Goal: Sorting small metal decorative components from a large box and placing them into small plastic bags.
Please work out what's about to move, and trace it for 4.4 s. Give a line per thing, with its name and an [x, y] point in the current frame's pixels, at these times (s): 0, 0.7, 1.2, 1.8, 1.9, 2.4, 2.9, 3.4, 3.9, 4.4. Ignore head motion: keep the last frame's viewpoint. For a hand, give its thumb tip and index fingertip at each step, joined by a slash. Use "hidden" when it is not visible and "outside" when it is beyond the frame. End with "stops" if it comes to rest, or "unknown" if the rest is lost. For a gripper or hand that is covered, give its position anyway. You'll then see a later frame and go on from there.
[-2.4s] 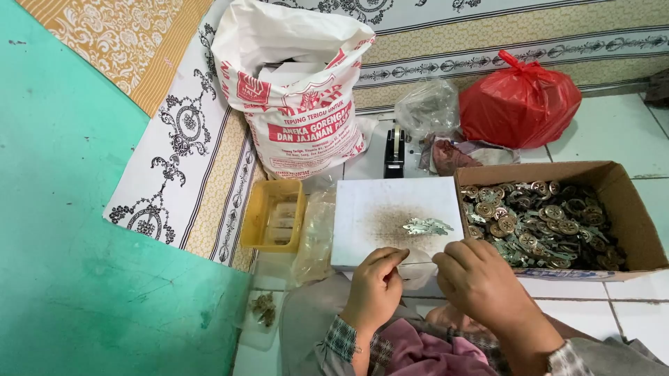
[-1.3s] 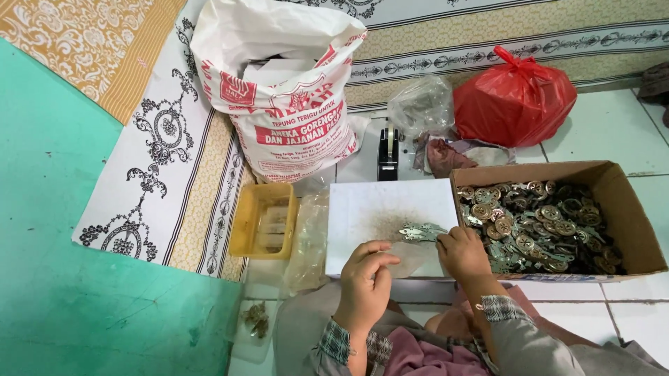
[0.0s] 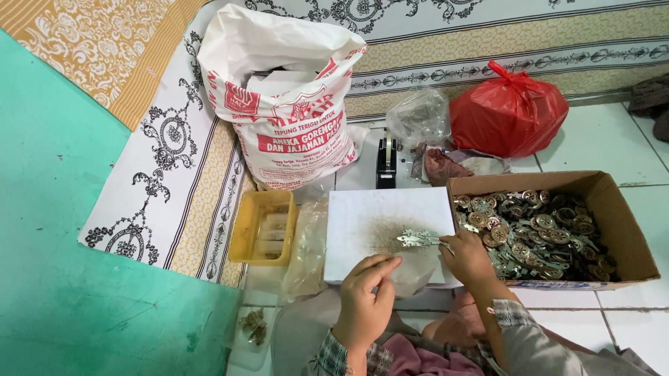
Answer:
small clear plastic bag: [414, 272] [414, 270] [416, 268] [400, 265] [397, 264] [397, 268] [401, 264] [384, 262] [385, 263] [392, 266]
small silver metal ornament: hidden hidden hidden [423, 238] [421, 236] [435, 226] hidden hidden hidden hidden
left hand: [387, 280]/[399, 259] [392, 280]/[402, 259] [390, 276]/[399, 254] [375, 269]/[385, 245] [374, 272]/[385, 250] [376, 272]/[385, 250] [372, 271]/[383, 248] [363, 266]/[370, 246] [365, 266]/[372, 247] [372, 268]/[379, 248]
right hand: [443, 248]/[441, 239] [458, 245]/[456, 239] [440, 254]/[435, 241] [435, 243]/[436, 233] [432, 240]/[433, 234] [447, 236]/[442, 228] [445, 231]/[439, 223] [419, 242]/[421, 233] [421, 242]/[424, 240] [436, 248]/[432, 240]

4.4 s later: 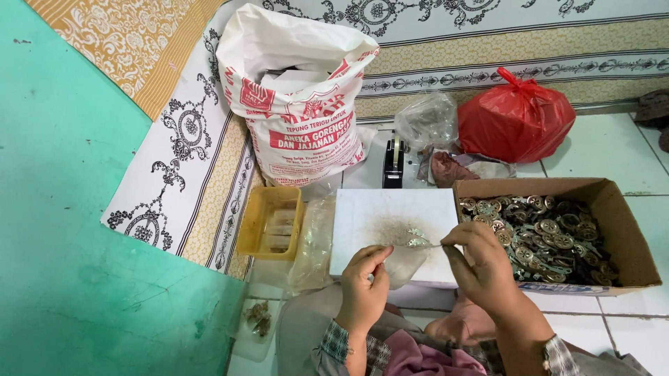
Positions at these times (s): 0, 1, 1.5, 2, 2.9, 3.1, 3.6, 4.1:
small clear plastic bag: [405, 265] [388, 266] [391, 265] [400, 268] [386, 270] [386, 269] [398, 270] [409, 308]
left hand: [384, 267]/[392, 248] [366, 269]/[374, 250] [370, 266]/[377, 247] [377, 269]/[385, 250] [364, 271]/[373, 252] [366, 271]/[373, 252] [373, 275]/[383, 255] [386, 297]/[401, 293]
right hand: [449, 250]/[445, 242] [426, 249]/[426, 244] [425, 240]/[427, 240] [441, 249]/[439, 244] [420, 253]/[422, 244] [420, 249]/[421, 248] [437, 252]/[434, 248] [424, 322]/[411, 297]

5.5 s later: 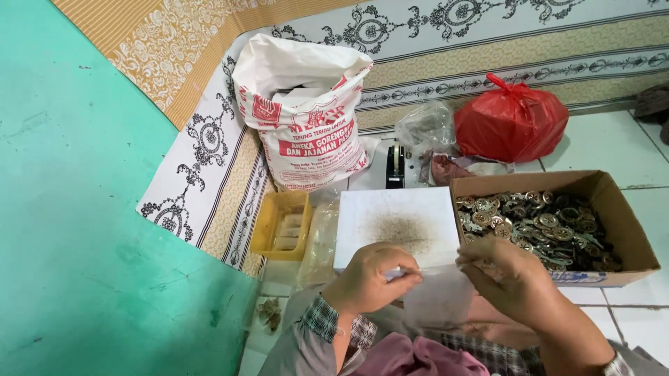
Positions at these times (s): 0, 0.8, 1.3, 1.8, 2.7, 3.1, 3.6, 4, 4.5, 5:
small clear plastic bag: [437, 296] [417, 234] [414, 244] [415, 249] [414, 250] [416, 247] [416, 250] [417, 254] [414, 250] [413, 242]
left hand: [418, 279]/[410, 274] [403, 270]/[406, 272] [407, 240]/[411, 229] [410, 238]/[410, 221] [410, 257]/[409, 232] [403, 263]/[409, 245] [399, 283]/[408, 272] [399, 282]/[406, 277] [403, 274]/[401, 278] [405, 269]/[398, 277]
right hand: [467, 271]/[465, 253] [442, 275]/[437, 269] [427, 246]/[425, 231] [414, 241]/[416, 223] [415, 258]/[416, 235] [449, 291]/[429, 265] [452, 307]/[433, 269] [441, 291]/[434, 277] [441, 287]/[434, 278] [434, 272]/[441, 276]

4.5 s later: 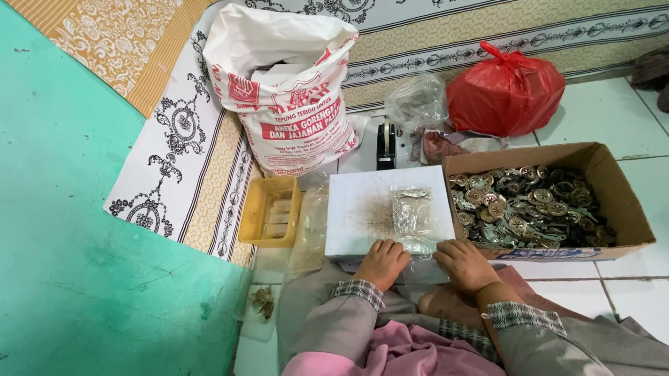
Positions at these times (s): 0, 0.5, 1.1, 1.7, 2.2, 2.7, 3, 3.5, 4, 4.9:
left hand: [404, 253]/[402, 257] [406, 248]/[399, 256] [404, 246]/[399, 235] [412, 255]/[409, 252] [402, 250]/[402, 245] [406, 258]/[404, 254] [402, 257]/[402, 257] [400, 249]/[400, 245] [405, 253]/[400, 252] [402, 245]/[401, 243]
right hand: [443, 264]/[435, 255] [435, 249]/[443, 253] [430, 251]/[445, 251] [433, 259]/[432, 255] [429, 256]/[431, 245] [424, 264]/[428, 254] [433, 260]/[429, 253] [428, 252]/[432, 242] [431, 262]/[430, 257] [424, 250]/[428, 240]

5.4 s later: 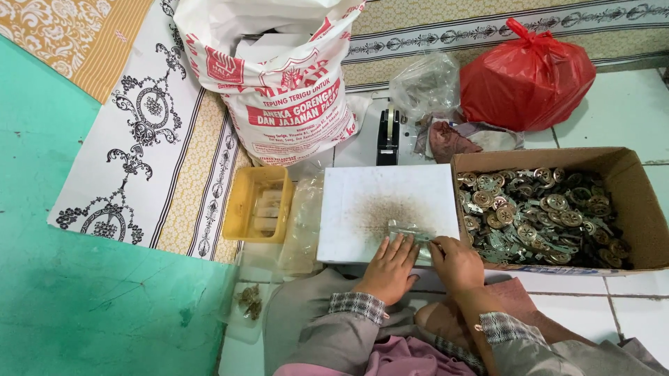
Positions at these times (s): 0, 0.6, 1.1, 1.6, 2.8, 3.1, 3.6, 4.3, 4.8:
small clear plastic bag: [412, 235] [408, 235] [401, 227] [408, 230] [412, 226] [411, 223] [411, 223] [405, 213] [415, 219]
strip of clear tape: hidden hidden hidden [393, 154] [394, 155] [396, 154] [402, 154] [421, 220] [434, 226]
left hand: [417, 275]/[417, 246] [412, 283]/[415, 248] [408, 279]/[414, 243] [422, 249]/[417, 237] [426, 246]/[415, 232] [426, 245]/[420, 231] [424, 246]/[421, 232] [403, 257]/[414, 228] [402, 258]/[416, 232]
right hand: [432, 247]/[436, 242] [419, 275]/[426, 240] [419, 212]/[419, 204] [394, 151]/[402, 153] [397, 159]/[406, 150] [398, 164]/[408, 153] [405, 170]/[412, 160] [432, 220]/[436, 217] [439, 230]/[451, 226]

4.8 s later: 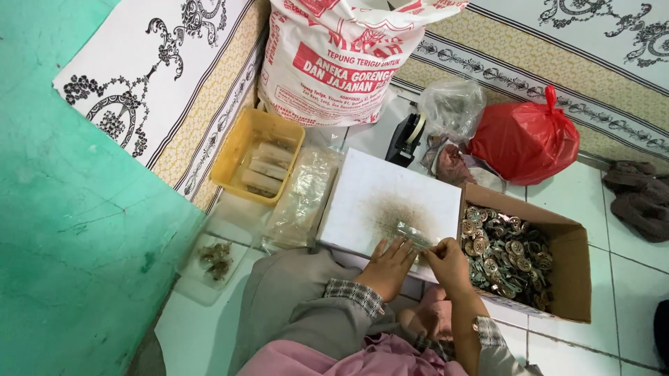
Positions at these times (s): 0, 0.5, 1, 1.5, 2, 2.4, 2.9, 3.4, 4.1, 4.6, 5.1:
small clear plastic bag: [413, 236] [415, 238] [424, 245] [424, 246] [426, 250] [422, 252] [420, 251] [410, 250] [412, 259] [399, 261] [297, 193]
left hand: [393, 272]/[415, 251] [399, 269]/[417, 250] [418, 244]/[420, 249] [418, 244]/[409, 253] [421, 244]/[414, 255] [411, 256]/[426, 243] [420, 259]/[424, 250] [410, 275]/[420, 260] [397, 270]/[402, 264] [383, 255]/[383, 255] [277, 187]/[278, 181]
right hand: [425, 253]/[437, 254] [428, 254]/[437, 253] [427, 253]/[438, 254] [426, 253]/[439, 256] [434, 265]/[439, 268] [408, 290]/[418, 263] [401, 285]/[421, 256] [398, 290]/[418, 260] [420, 281]/[421, 275] [406, 266]/[408, 260] [317, 203]/[316, 197]

